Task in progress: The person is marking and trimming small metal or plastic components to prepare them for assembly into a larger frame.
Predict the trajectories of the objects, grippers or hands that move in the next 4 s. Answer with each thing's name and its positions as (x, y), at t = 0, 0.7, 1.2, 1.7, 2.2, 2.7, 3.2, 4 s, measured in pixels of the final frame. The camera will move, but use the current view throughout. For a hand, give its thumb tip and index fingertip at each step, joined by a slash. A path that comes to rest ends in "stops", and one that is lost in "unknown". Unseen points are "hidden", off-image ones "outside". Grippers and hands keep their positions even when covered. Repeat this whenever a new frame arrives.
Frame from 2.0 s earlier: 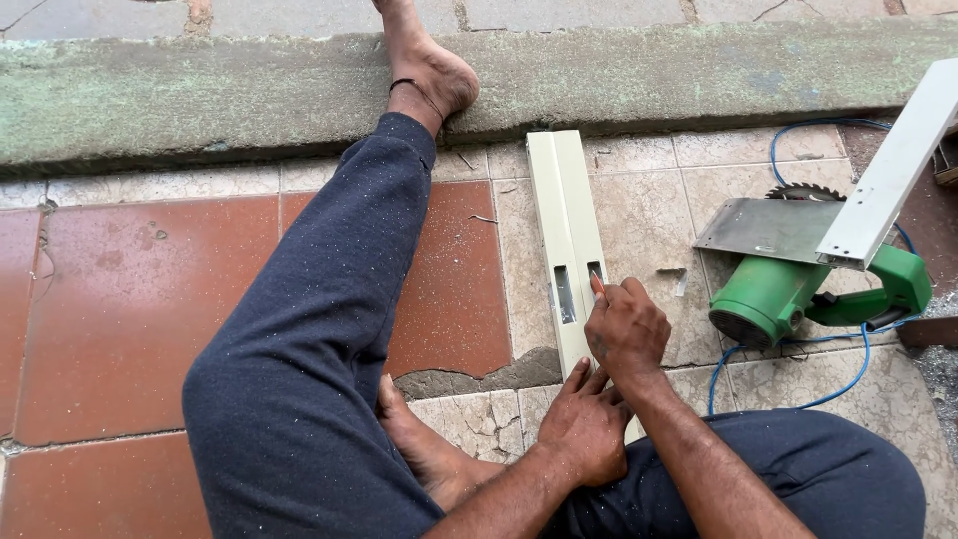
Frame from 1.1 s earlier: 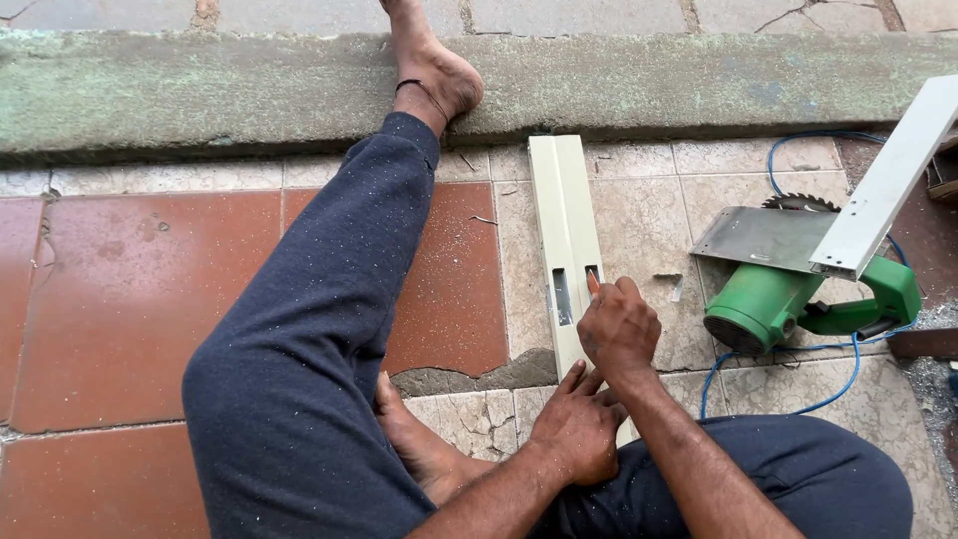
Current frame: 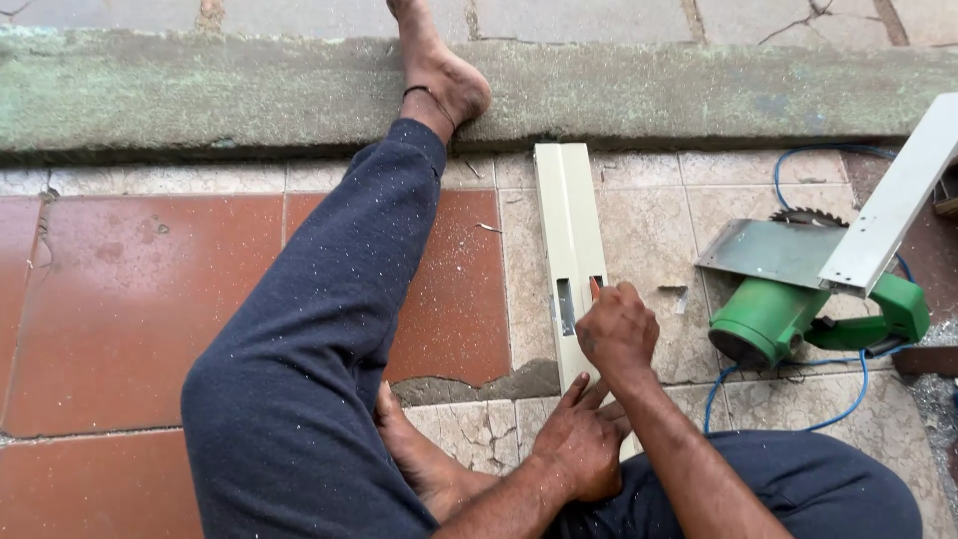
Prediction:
flat orange scraper blade: (596, 290) (596, 288) (595, 290) (607, 310) (591, 321) (576, 298) (617, 308) (625, 302)
left hand: (610, 469)/(629, 421) (611, 464)/(633, 414) (609, 467)/(639, 414) (608, 455)/(632, 419) (604, 452)/(621, 416) (605, 451)/(622, 424) (605, 450)/(623, 419) (583, 348)/(568, 313)
right hand: (596, 295)/(604, 319) (603, 300)/(609, 307) (600, 301)/(607, 308) (614, 315)/(614, 312) (594, 330)/(596, 320) (583, 307)/(576, 301) (623, 319)/(620, 300) (624, 308)/(621, 299)

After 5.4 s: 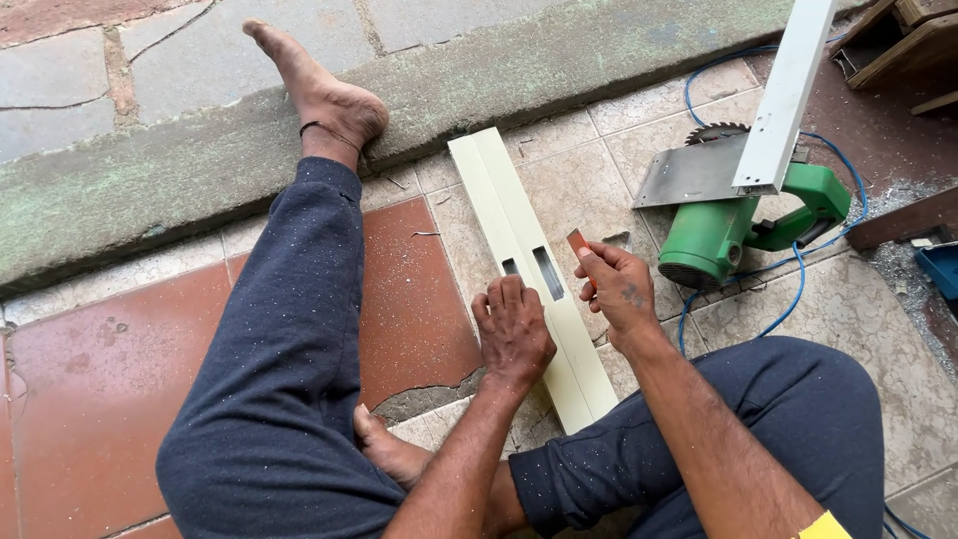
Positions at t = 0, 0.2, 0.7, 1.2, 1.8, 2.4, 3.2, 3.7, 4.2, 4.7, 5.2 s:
flat orange scraper blade: (584, 252) (582, 250) (588, 245) (585, 246) (574, 292) (568, 301) (577, 287) (575, 285) (574, 282) (579, 271) (605, 266)
left hand: (533, 311)/(525, 300) (527, 313)/(523, 301) (551, 315)/(553, 286) (566, 319)/(558, 303) (543, 318)/(514, 271) (526, 307)/(501, 271) (534, 315)/(525, 306) (531, 320)/(524, 309) (527, 321)/(521, 310) (466, 296)/(462, 271) (526, 314)/(510, 298)
right hand: (582, 253)/(576, 248) (582, 253)/(576, 248) (590, 245)/(582, 241) (586, 245)/(579, 241) (580, 298)/(573, 284) (574, 309)/(567, 295) (582, 296)/(578, 282) (580, 295)/(578, 280) (579, 293)/(577, 280) (584, 283)/(583, 266) (565, 299)/(573, 280)

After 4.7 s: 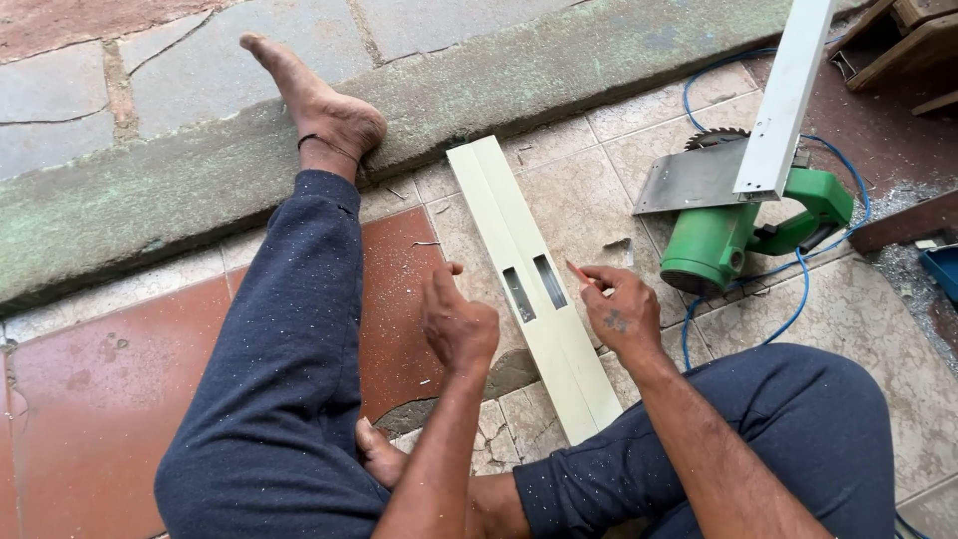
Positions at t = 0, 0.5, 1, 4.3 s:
pair of cream slotted metal profiles: (534, 287) (540, 292) (539, 291) (507, 79)
flat orange scraper blade: (582, 277) (608, 271) (608, 271) hidden
left hand: (469, 304)/(464, 279) (529, 321)/(513, 305) (540, 321)/(521, 284) (525, 119)/(510, 84)
right hand: (588, 289)/(586, 272) (568, 305)/(576, 285) (565, 307)/(561, 273) (321, 495)/(307, 494)

